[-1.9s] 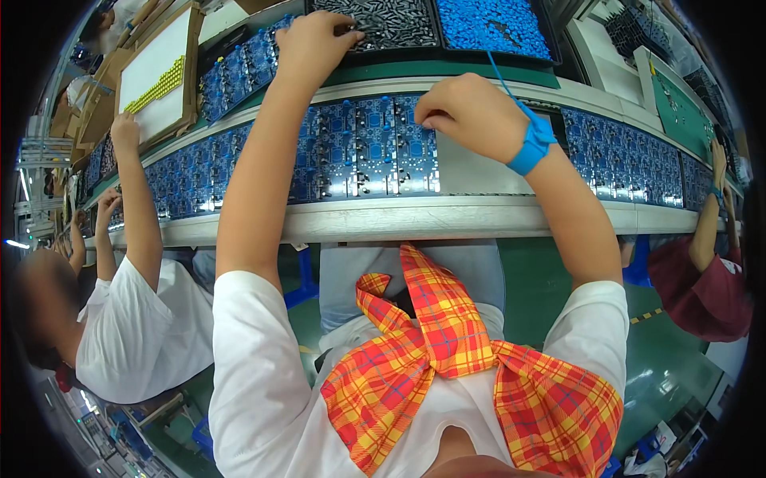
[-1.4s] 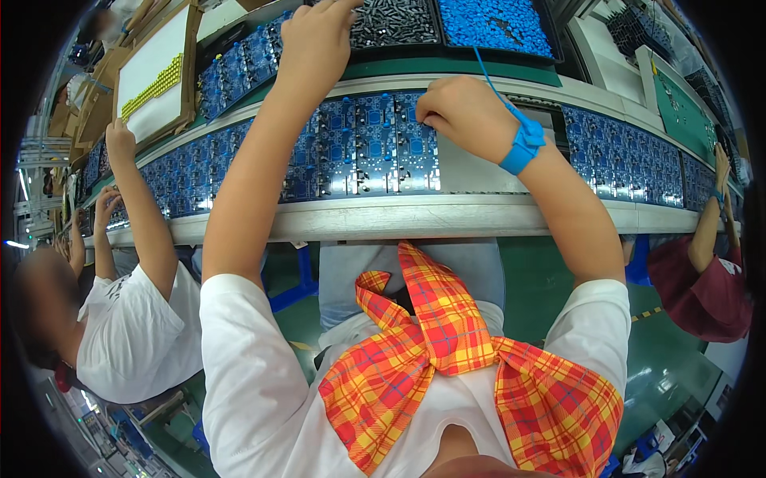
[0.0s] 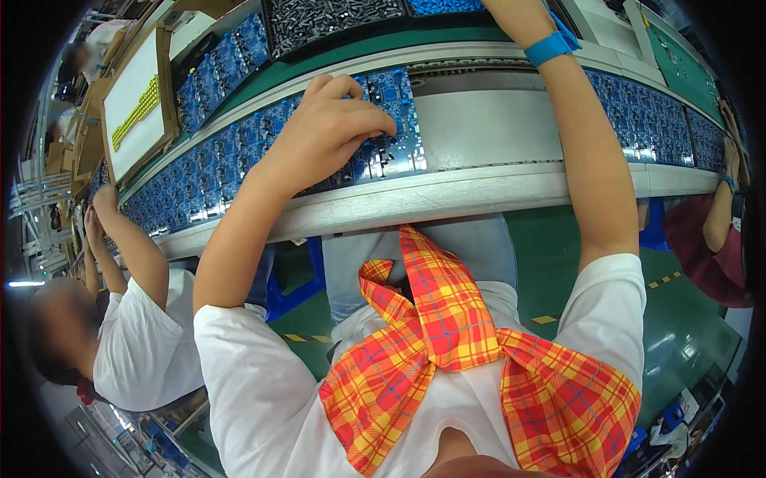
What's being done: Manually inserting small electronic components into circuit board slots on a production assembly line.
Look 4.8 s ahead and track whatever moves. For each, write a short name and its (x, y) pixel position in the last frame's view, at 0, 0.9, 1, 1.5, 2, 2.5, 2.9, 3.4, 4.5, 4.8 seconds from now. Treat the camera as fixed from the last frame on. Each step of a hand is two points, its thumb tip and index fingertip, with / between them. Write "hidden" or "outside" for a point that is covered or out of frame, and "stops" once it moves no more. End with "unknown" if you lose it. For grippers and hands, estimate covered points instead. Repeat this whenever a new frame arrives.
small black capacitor: hidden hidden hidden hidden (364, 121) (375, 143) (388, 169) (387, 175) hidden hidden
left hand: (370, 132)/(388, 127) (329, 13)/(322, 14) (330, 10)/(324, 11) (323, 27)/(326, 21) (352, 123)/(357, 112) (370, 148)/(382, 133) (374, 167)/(387, 162) (363, 171)/(387, 164) (363, 182)/(380, 174) (363, 183)/(377, 178)
right hand: outside (416, 129)/(411, 127) (417, 128)/(412, 127) (418, 128)/(414, 125) (420, 131)/(416, 127) outside outside outside outside (682, 90)/(680, 92)

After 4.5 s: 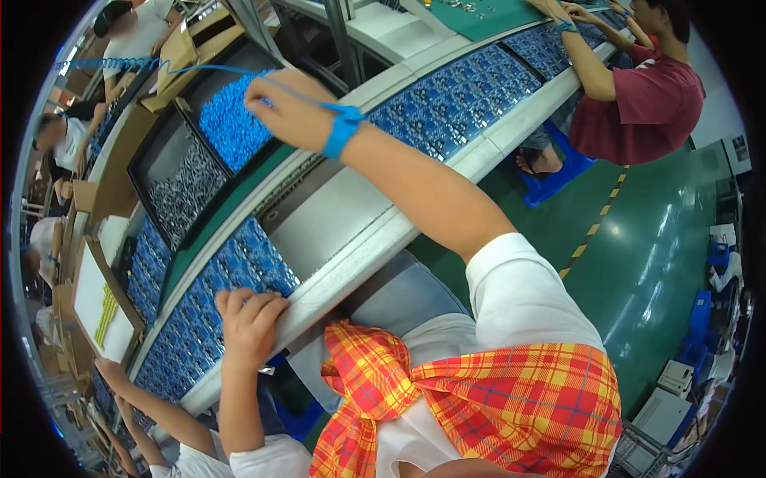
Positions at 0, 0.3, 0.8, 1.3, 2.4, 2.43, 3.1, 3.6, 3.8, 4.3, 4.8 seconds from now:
row of blue circuit board panels: (455, 102) (455, 102) (455, 102) (442, 116) (394, 156) (387, 160) (337, 203) stops
left hand: (275, 311)/(281, 300) (275, 312)/(280, 305) (281, 310)/(283, 300) (284, 313)/(286, 302) (219, 277)/(215, 267) (208, 268)/(204, 258) (190, 194)/(191, 193) (244, 235)/(245, 223) (249, 238)/(250, 227) (270, 224)/(271, 220) (271, 223)/(274, 219)
right hand: (246, 111)/(250, 101) (485, 31)/(488, 34) (545, 76)/(548, 75) (547, 74)/(551, 76) (513, 98)/(515, 99) (509, 94)/(512, 95) (285, 181)/(279, 179) (282, 188)/(279, 186) (275, 179)/(274, 175) (253, 129)/(257, 119) (260, 105)/(263, 102)

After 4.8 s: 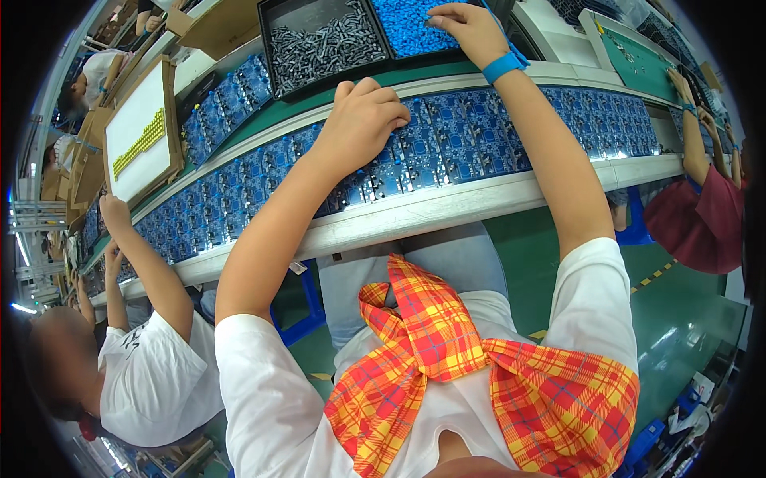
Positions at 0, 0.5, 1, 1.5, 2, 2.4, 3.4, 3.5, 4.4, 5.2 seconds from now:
small black capacitor: hidden hidden hidden hidden (389, 137) (397, 151) hidden hidden hidden hidden
small blue component: (427, 17) (432, 60) (421, 122) (419, 128) hidden hidden hidden hidden hidden hidden
left hand: (398, 123)/(402, 121) (393, 100)/(399, 96) (353, 51)/(349, 48) (341, 40)/(341, 35) (378, 139)/(383, 135) (390, 148)/(398, 142) (398, 150)/(407, 147) (398, 150)/(408, 148) (345, 43)/(341, 43) (385, 147)/(388, 138)
right hand: (434, 20)/(435, 20) (436, 61)/(429, 56) (429, 119)/(425, 115) (427, 128)/(425, 121) (427, 37)/(431, 32) (418, 26)/(422, 28) (427, 17)/(429, 20) (432, 11)/(433, 15) (445, 141)/(435, 138) (438, 149)/(433, 145)

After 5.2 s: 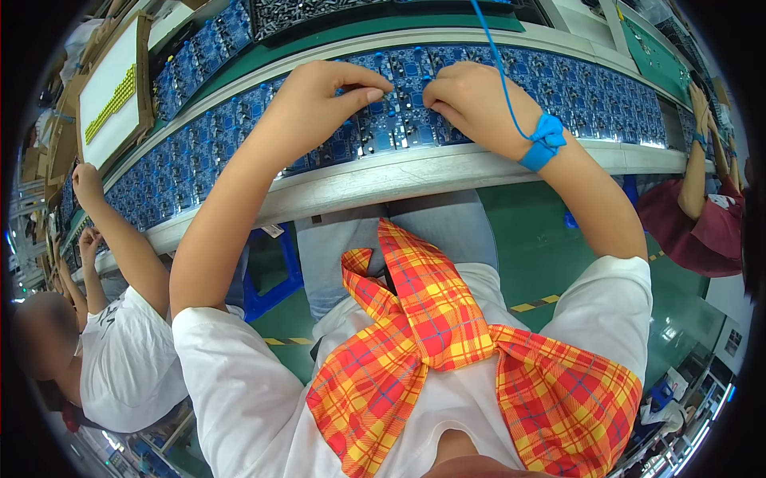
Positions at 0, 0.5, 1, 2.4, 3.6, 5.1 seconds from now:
small black capacitor: (387, 93) (395, 113) (406, 144) hidden hidden hidden
left hand: (379, 97)/(383, 88) (385, 115)/(394, 106) (393, 136)/(404, 136) (396, 133)/(407, 131) outside (430, 65)/(435, 66)
right hand: (439, 104)/(434, 100) outside outside outside (457, 42)/(456, 39) outside

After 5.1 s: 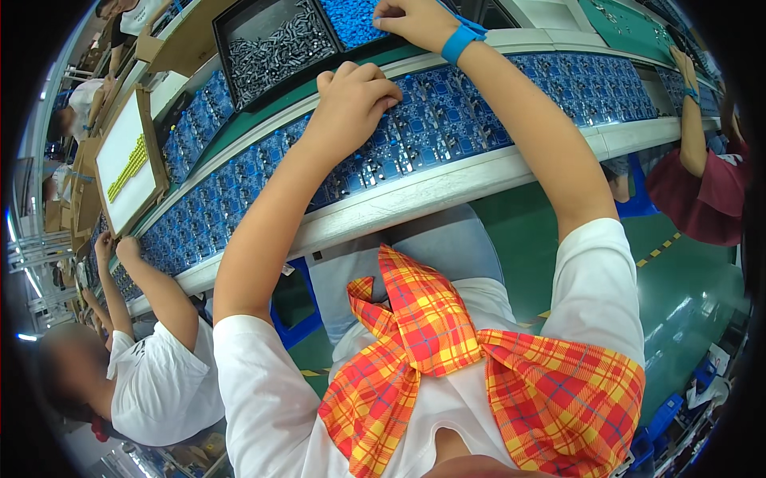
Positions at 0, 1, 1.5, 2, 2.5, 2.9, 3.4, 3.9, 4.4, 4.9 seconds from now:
small black capacitor: hidden hidden hidden hidden (293, 46) (356, 114) (366, 123) (378, 124) (385, 125) hidden
small blue component: hidden (421, 62) (436, 75) (422, 94) (417, 100) (416, 97) hidden hidden hidden hidden
left hand: (391, 100)/(396, 100) (393, 99)/(397, 99) (380, 73)/(384, 67) (302, 44)/(301, 41) (291, 46)/(291, 41) (348, 118)/(349, 109) (356, 122)/(363, 105) (371, 128)/(378, 117) (380, 129)/(384, 119) (400, 124)/(405, 122)
right hand: (375, 22)/(380, 21) (423, 65)/(421, 60) (436, 80)/(434, 74) (430, 92)/(427, 86) (423, 96)/(423, 93) (423, 95)/(423, 90) (422, 91)/(425, 91) (410, 83)/(411, 79) (357, 29)/(369, 24) outside/(391, 4)

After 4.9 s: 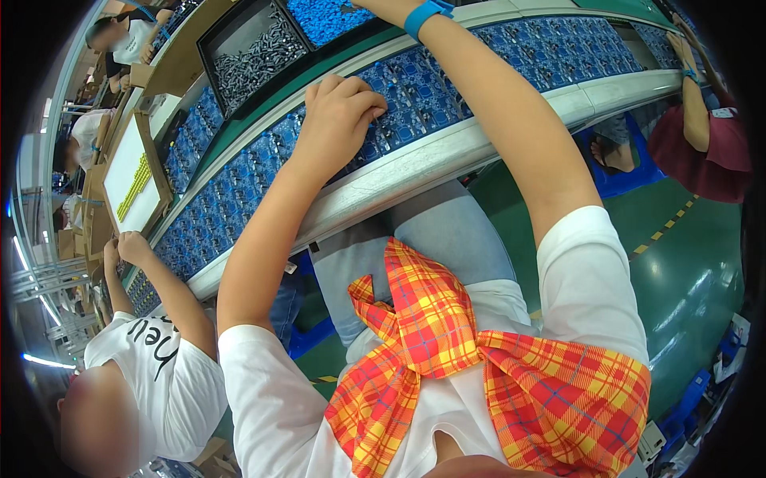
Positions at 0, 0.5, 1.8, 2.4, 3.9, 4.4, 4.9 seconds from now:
left hand: (375, 110)/(380, 108) (374, 92)/(377, 86) (266, 52)/(263, 47) (377, 126)/(383, 119) (285, 66)/(298, 54) (261, 63)/(258, 60) (352, 68)/(357, 59)
right hand: outside/(354, 2) (355, 1)/(348, 4) (414, 118)/(406, 111) (327, 25)/(331, 19) (390, 29)/(390, 30) (410, 44)/(408, 43) (404, 38)/(399, 36)

